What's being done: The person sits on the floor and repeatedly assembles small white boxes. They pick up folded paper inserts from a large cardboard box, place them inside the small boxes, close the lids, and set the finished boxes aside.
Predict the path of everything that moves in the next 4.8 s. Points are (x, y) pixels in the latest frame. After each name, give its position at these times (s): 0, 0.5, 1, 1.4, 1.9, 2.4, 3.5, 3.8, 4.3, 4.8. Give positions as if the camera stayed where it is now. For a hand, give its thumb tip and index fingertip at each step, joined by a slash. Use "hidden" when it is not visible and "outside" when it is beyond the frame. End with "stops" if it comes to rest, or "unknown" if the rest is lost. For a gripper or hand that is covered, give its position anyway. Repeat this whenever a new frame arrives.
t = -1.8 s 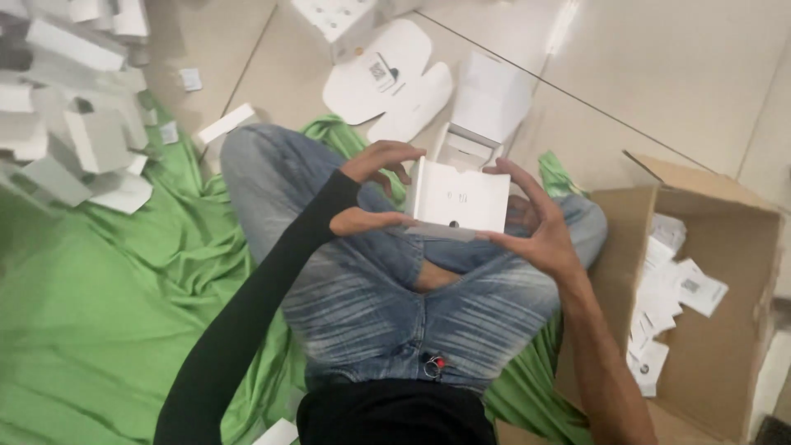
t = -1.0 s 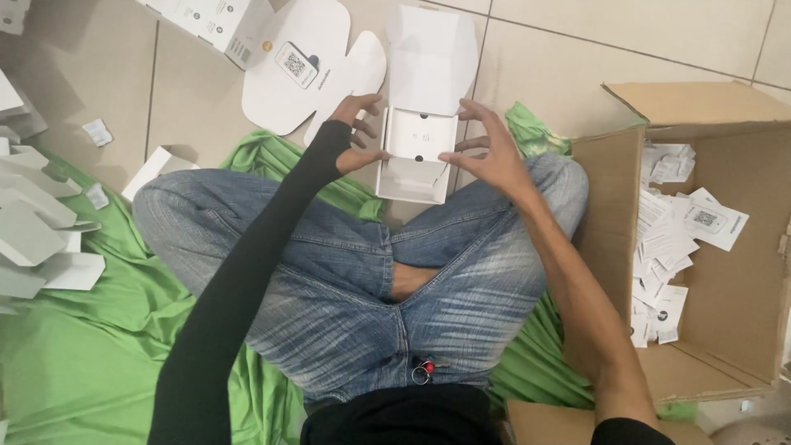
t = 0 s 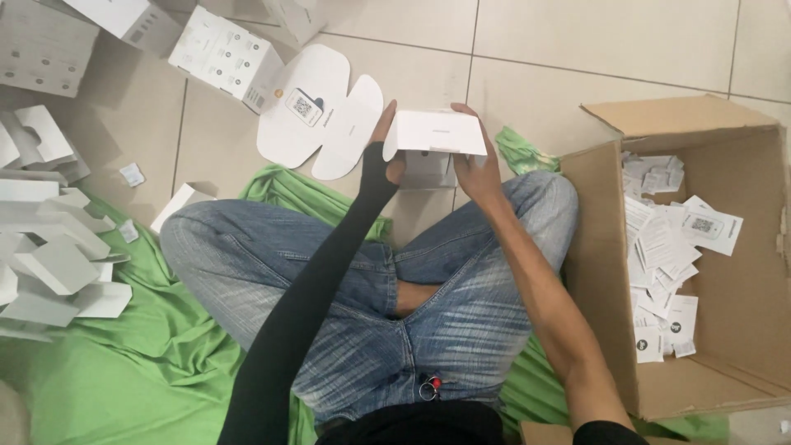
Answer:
small white product box: (430, 148) (414, 151) (401, 147) (398, 148) (422, 115) (456, 99) hidden hidden hidden hidden
small white product box: (226, 58) (226, 58) (226, 58) (226, 58) (226, 58) (226, 58) (220, 67) (214, 70) (302, 46) (380, 153)
left hand: (406, 136)/(390, 99) (356, 157)/(354, 122) (384, 169)/(363, 139) (380, 189)/(362, 164) (405, 112)/(387, 85) (415, 146)/(430, 99) (217, 106)/(175, 85) (228, 102)/(213, 92) (243, 100)/(276, 70) (351, 173)/(339, 142)
right hand: (454, 146)/(454, 107) (471, 149)/(471, 119) (427, 175)/(441, 147) (418, 184)/(426, 155) (445, 112)/(464, 86) (476, 152)/(479, 129) (256, 83)/(252, 47) (221, 71)/(236, 35) (346, 78)/(326, 44) (412, 184)/(413, 155)

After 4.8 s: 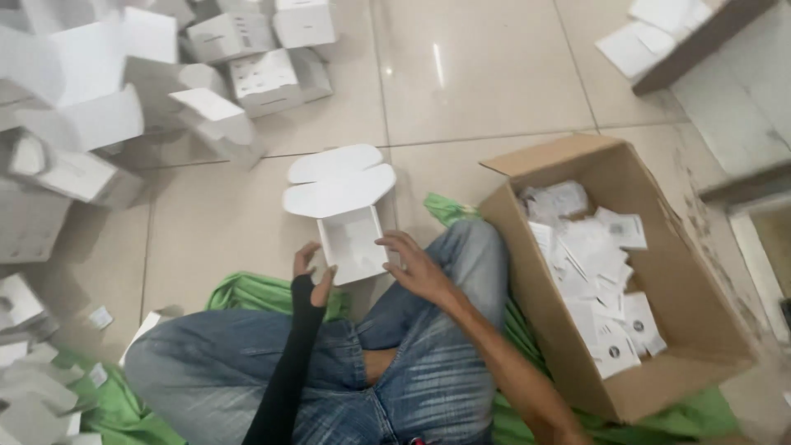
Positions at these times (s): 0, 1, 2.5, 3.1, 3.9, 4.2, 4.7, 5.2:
small white product box: (353, 244) (344, 243) (344, 243) (344, 243) (344, 243) (344, 243) (353, 256) (325, 268)
bunch of white printed leaflets: hidden (577, 234) (599, 213) (557, 241) (486, 222) (389, 254) (364, 242) (326, 263)
left hand: (333, 268)/(316, 244) (529, 235)/(549, 224) (582, 213)/(589, 202) (558, 227)/(565, 205) (474, 226)/(478, 220) (384, 252)/(383, 249) (378, 252)/(358, 236) (103, 367)/(50, 342)
right hand: (386, 263)/(381, 239) (585, 268)/(592, 235) (613, 219)/(604, 214) (587, 229)/(577, 218) (542, 227)/(545, 224) (413, 246)/(413, 226) (375, 264)/(370, 231) (182, 302)/(155, 279)

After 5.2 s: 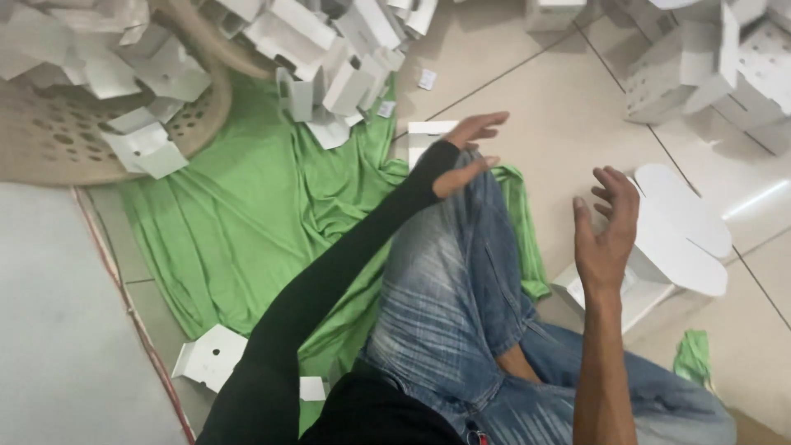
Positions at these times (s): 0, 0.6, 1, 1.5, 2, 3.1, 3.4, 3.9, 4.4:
bunch of white printed leaflets: (604, 283) (576, 255) (576, 255) (576, 255) (576, 255) (576, 255) hidden hidden hidden
folded white cardboard divider: hidden hidden hidden (369, 107) (582, 271) (644, 292) hidden hidden hidden
white cardboard insert with round holes: (213, 356) (213, 356) (213, 356) (213, 356) (213, 356) (213, 356) (213, 356) (213, 356) (243, 370)
left hand: (492, 164)/(503, 113) (341, 125)/(324, 80) (336, 121)/(323, 85) (366, 128)/(363, 101) (546, 204)/(561, 188) (622, 278)/(637, 270) (572, 257)/(586, 241) (237, 292)/(232, 268) (231, 374)/(237, 342)
right hand: (577, 203)/(599, 172) (341, 108)/(348, 51) (371, 85)/(374, 75) (455, 147)/(446, 131) (602, 292)/(618, 257) (658, 314)/(662, 308) (616, 268)/(617, 256) (261, 304)/(249, 291) (250, 386)/(238, 330)

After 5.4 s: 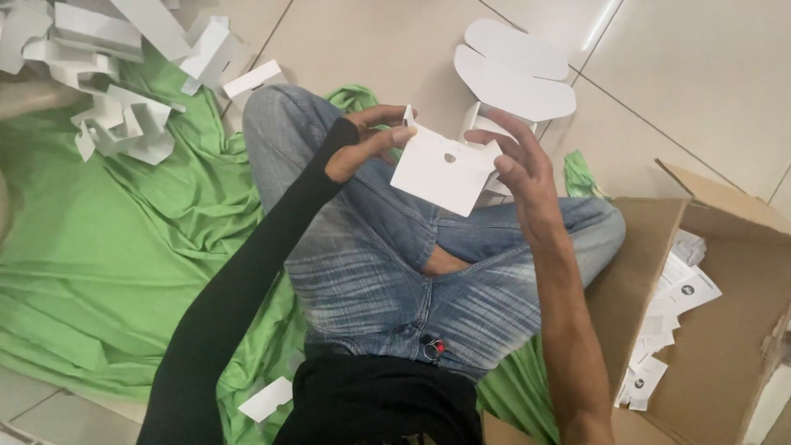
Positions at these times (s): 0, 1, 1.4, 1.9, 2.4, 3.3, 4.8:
small white product box: (497, 142) (497, 142) (497, 142) (497, 142) (497, 142) (518, 142) (518, 135)
white cardboard insert with round holes: (445, 167) (544, 124) (537, 126) (531, 127) (533, 120) (518, 139) hidden
left hand: (403, 139)/(410, 110) (503, 135)/(523, 82) (495, 139)/(519, 93) (493, 141)/(514, 96) (497, 131)/(520, 79) (526, 64)/(516, 53) (486, 152)/(479, 104)
right hand: (503, 160)/(497, 111) (568, 158)/(590, 106) (554, 160)/(577, 108) (549, 159)/(565, 108) (555, 151)/(570, 115) (580, 98)/(585, 91) (531, 164)/(556, 143)

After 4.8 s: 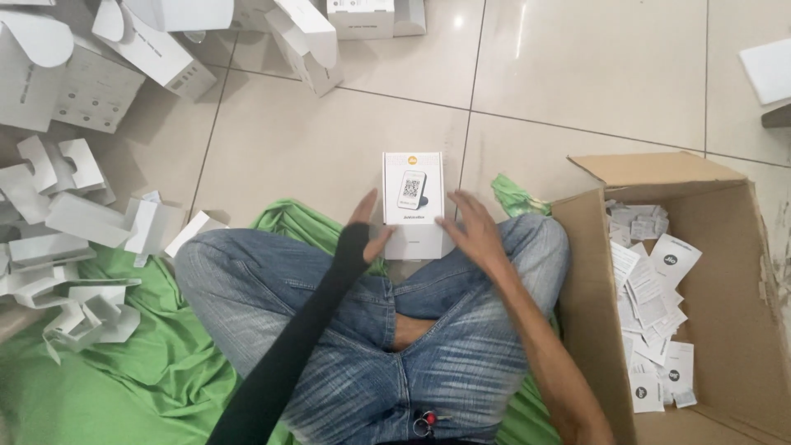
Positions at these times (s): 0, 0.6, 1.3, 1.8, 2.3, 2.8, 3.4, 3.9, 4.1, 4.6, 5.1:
small white product box: (413, 204) (410, 216) (417, 192) (475, 159) outside hidden hidden hidden hidden hidden hidden
small white product box: (307, 47) (307, 47) (307, 47) (307, 47) (307, 47) (307, 47) (307, 47) (307, 47) (307, 47) (307, 47) (208, 116)
small white product box: hidden hidden hidden hidden hidden outside outside outside outside (147, 36) (147, 36)
small white product box: (361, 17) (361, 17) (361, 17) (361, 17) (361, 17) (361, 17) (361, 17) (361, 17) (361, 17) (326, 56) (296, 99)
small white product box: (96, 89) (96, 89) (96, 89) (96, 89) (96, 89) (96, 89) (96, 89) (96, 89) (96, 89) (174, 80) (148, 176)
left hand: (394, 228)/(371, 189) (395, 252)/(371, 214) (403, 186)/(379, 160) (441, 192)/(452, 165) (480, 149)/(466, 88) (312, 201)/(286, 147) outside unknown
right hand: (439, 221)/(454, 193) (434, 235)/(442, 204) (442, 180)/(451, 159) (493, 205)/(495, 186) (476, 168)/(494, 119) (441, 193)/(442, 163) outside outside outside (314, 73)/(321, 27) (260, 149)/(264, 112)

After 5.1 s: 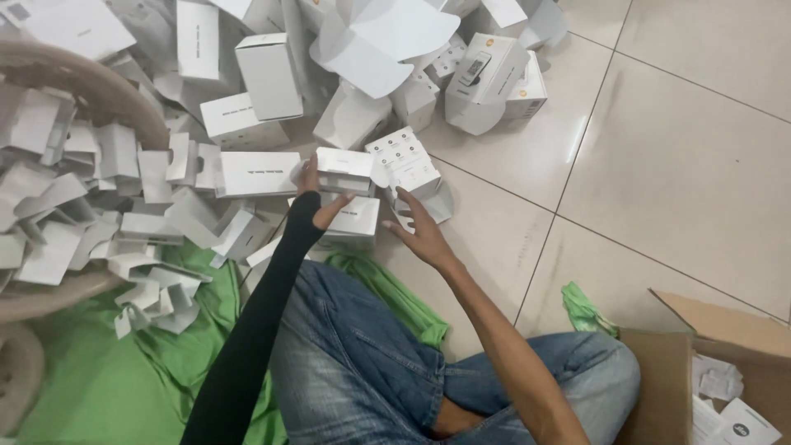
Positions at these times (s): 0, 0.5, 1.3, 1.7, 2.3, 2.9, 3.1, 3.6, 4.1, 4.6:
small white product box: (346, 173) (399, 190) (604, 304) (529, 297) (485, 313) (484, 332) (475, 320) stops
left hand: (343, 190)/(309, 152) (388, 250)/(342, 201) (542, 392)/(628, 362) (518, 357)/(538, 338) (519, 225)/(512, 206) (553, 357)/(567, 321) (663, 414)/(700, 395) outside (685, 442)/outside (696, 444)/outside
right hand: (388, 220)/(400, 186) (434, 256)/(459, 209) (718, 417)/(672, 345) (602, 343)/(582, 317) (526, 333)/(525, 322) (542, 384)/(550, 371) outside outside outside outside

